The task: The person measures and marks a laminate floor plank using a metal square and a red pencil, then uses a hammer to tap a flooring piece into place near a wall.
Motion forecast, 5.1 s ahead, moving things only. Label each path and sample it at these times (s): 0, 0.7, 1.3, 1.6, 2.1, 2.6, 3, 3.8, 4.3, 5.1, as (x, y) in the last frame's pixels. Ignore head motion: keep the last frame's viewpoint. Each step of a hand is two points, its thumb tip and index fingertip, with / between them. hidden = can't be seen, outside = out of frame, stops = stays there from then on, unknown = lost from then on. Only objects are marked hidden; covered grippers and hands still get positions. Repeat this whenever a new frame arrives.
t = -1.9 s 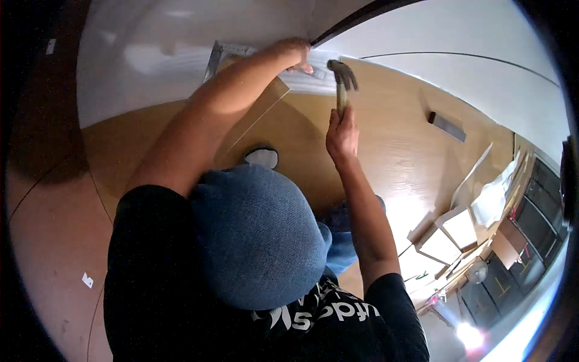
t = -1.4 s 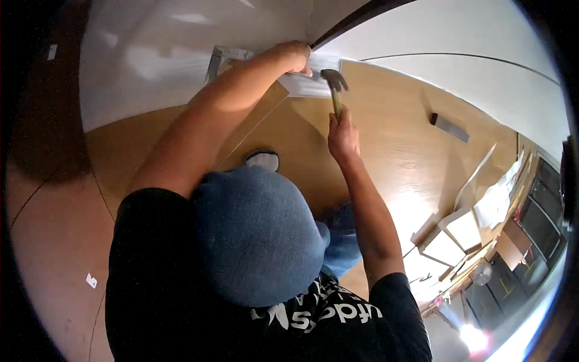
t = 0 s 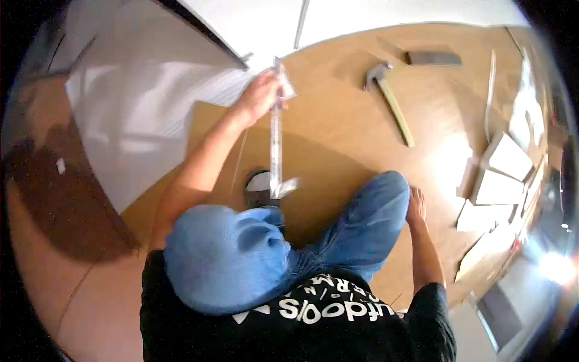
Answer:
metal try square: (276, 145) (301, 113) (296, 110) (296, 109) (297, 108) (298, 108) (298, 107) (296, 99) stops
red pencil: hidden (310, 128) (304, 123) (307, 122) (308, 121) (325, 112) (320, 112) (313, 122) stops
left hand: (279, 77)/(285, 85) (282, 83)/(264, 76) (282, 73)/(272, 63) (284, 72)/(274, 63) (279, 70)/(275, 62) (275, 66)/(270, 56) stops
right hand: (405, 197)/(406, 185) (311, 140)/(322, 123) (303, 136)/(311, 124) (306, 135)/(312, 124) (308, 135)/(313, 123) (313, 110)/(314, 117) (314, 102)/(302, 113) (292, 106)/(297, 107) stops

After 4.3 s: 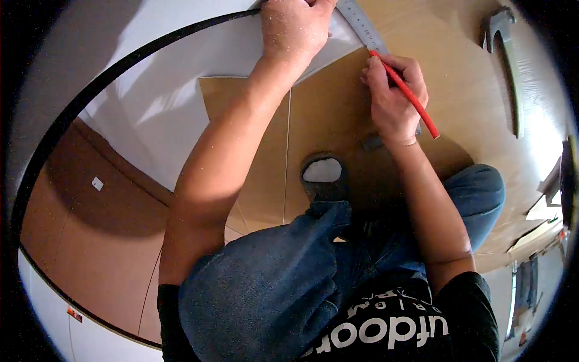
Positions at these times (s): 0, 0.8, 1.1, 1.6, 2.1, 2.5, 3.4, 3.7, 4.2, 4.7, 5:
metal try square: (379, 49) (380, 46) (384, 58) (391, 65) (351, 90) (347, 115) (351, 75) (346, 72) stops
red pencil: (407, 92) (414, 91) (428, 97) (403, 96) (381, 115) (371, 131) (374, 106) (369, 104) (367, 110) stops
loose laminate floor plank: (252, 181) (252, 181) (252, 181) (252, 181) (254, 184) (265, 204) (257, 199) (259, 197) (257, 184) stops
left hand: outside outside outside (256, 68)/(231, 47) (250, 111)/(218, 100) (266, 125)/(235, 108) (311, 132)/(294, 102) (312, 127)/(303, 98) (305, 128)/(293, 98) (309, 130)/(296, 99) (310, 130)/(297, 100)
right hand: (372, 60)/(378, 60) (377, 59)/(383, 59) (392, 66)/(393, 59) (398, 91)/(410, 75) (373, 112)/(372, 93) (364, 129)/(361, 107) (363, 99)/(367, 76) (355, 97)/(359, 73) (355, 102)/(359, 78) stops

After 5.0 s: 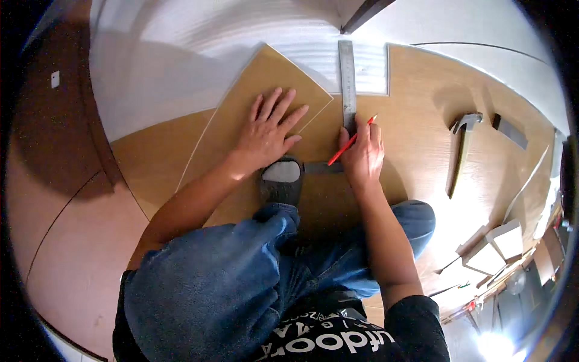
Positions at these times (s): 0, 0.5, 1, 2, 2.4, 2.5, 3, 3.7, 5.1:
metal try square: (349, 106) (348, 105) (348, 104) (355, 111) (335, 129) (341, 132) (344, 119) (343, 120) (339, 120)
red pencil: (352, 140) (351, 142) (351, 141) (357, 140) (350, 157) (357, 160) (362, 146) (360, 143) (356, 145)
loose laminate floor plank: (220, 167) (220, 167) (220, 167) (211, 177) (225, 178) (226, 177) stops
left hand: (296, 138)/(306, 107) (295, 137)/(305, 106) (296, 138)/(305, 107) (238, 125)/(217, 100) (250, 121)/(229, 100) (250, 119)/(234, 95) (292, 115)/(317, 99) (287, 118)/(318, 102) (285, 122)/(312, 104)
right hand: (346, 131)/(358, 116) (345, 131)/(357, 117) (345, 130)/(357, 117) (349, 133)/(363, 115) (347, 153)/(351, 133) (352, 154)/(355, 135) (362, 143)/(360, 121) (357, 139)/(359, 122) (354, 141)/(358, 126)

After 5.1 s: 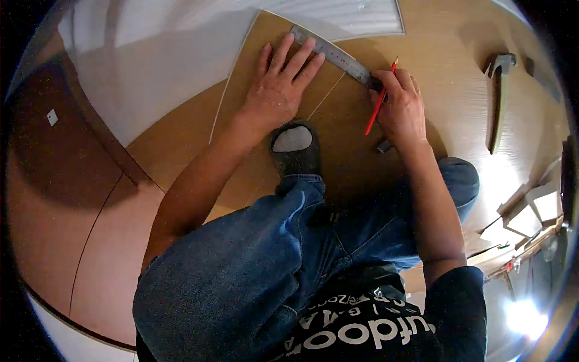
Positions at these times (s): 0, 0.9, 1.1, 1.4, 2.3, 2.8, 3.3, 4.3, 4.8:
metal try square: (355, 70) (356, 69) (352, 66) (353, 67) (362, 73) (363, 72) (363, 72) (305, 46) (301, 46)
red pencil: (381, 97) (382, 98) (383, 98) (385, 97) (343, 4) (335, 1) (384, 8) (373, 60) (374, 51)
left hand: (294, 83)/(320, 57) (293, 82)/(321, 55) (297, 82)/(322, 56) (301, 83)/(322, 56) (314, 81)/(326, 52) (318, 81)/(328, 52) (315, 79)/(331, 50) (275, 100)/(262, 78) (276, 108)/(270, 84)
right hand: (378, 92)/(378, 74) (378, 90)/(379, 75) (377, 92)/(378, 76) (377, 92)/(379, 74) (318, 15)/(317, 14) (310, 14)/(314, 12) (352, 11)/(350, 6) (358, 59)/(361, 38) (361, 50)/(361, 30)

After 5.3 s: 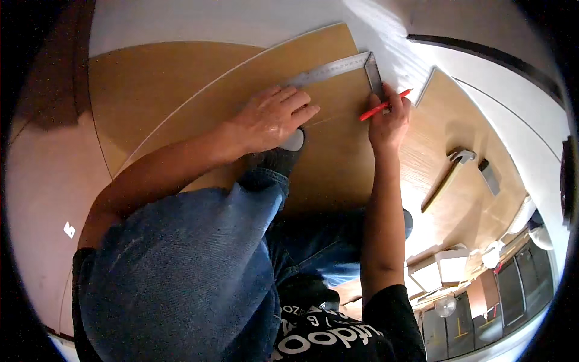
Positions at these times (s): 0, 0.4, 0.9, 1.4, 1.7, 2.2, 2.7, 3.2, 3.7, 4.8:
metal try square: (335, 68) (332, 67) (335, 67) (333, 66) (332, 67) (333, 66) (328, 68) (330, 67) (316, 71) hidden
red pencil: (385, 105) (385, 104) (386, 106) (385, 105) (384, 104) (384, 105) (384, 106) (386, 105) (366, 71) hidden
left hand: (296, 119)/(313, 107) (301, 122)/(319, 106) (309, 101)/(326, 83) (303, 99)/(321, 82) (303, 98)/(321, 80) (310, 102)/(325, 81) (329, 112)/(340, 81) (330, 109)/(341, 82) (331, 119)/(338, 87) (331, 117)/(340, 86)
right hand: (372, 97)/(384, 85) (372, 96)/(385, 84) (374, 98)/(384, 85) (373, 98)/(383, 84) (372, 97)/(382, 85) (372, 97)/(383, 85) (372, 96)/(384, 84) (372, 99)/(382, 85) (353, 68)/(346, 63) (331, 62)/(331, 58)

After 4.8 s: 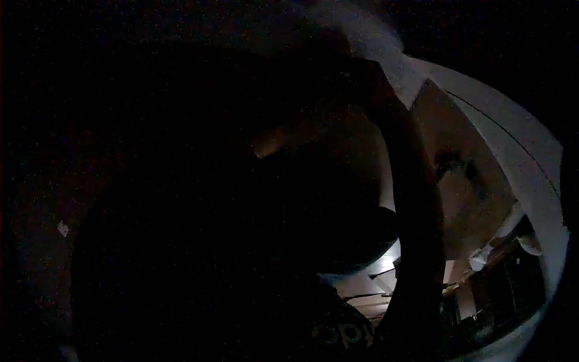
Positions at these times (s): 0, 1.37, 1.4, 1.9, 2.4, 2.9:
metal try square: hidden (401, 157) (403, 156) (401, 156) (412, 178) (412, 178)
red pencil: hidden (390, 173) (391, 173) (392, 176) (410, 199) (410, 199)
loose laminate floor plank: hidden (211, 132) (210, 130) (228, 129) (204, 141) outside
left hand: (328, 125)/(338, 96) (203, 92)/(189, 86) (203, 93)/(188, 87) (190, 140)/(190, 128) (169, 191)/(166, 161) outside/(89, 314)
right hand: (332, 74)/(332, 70) (406, 171)/(416, 156) (406, 168)/(416, 154) (412, 161)/(421, 150) (378, 299)/(402, 290) outside

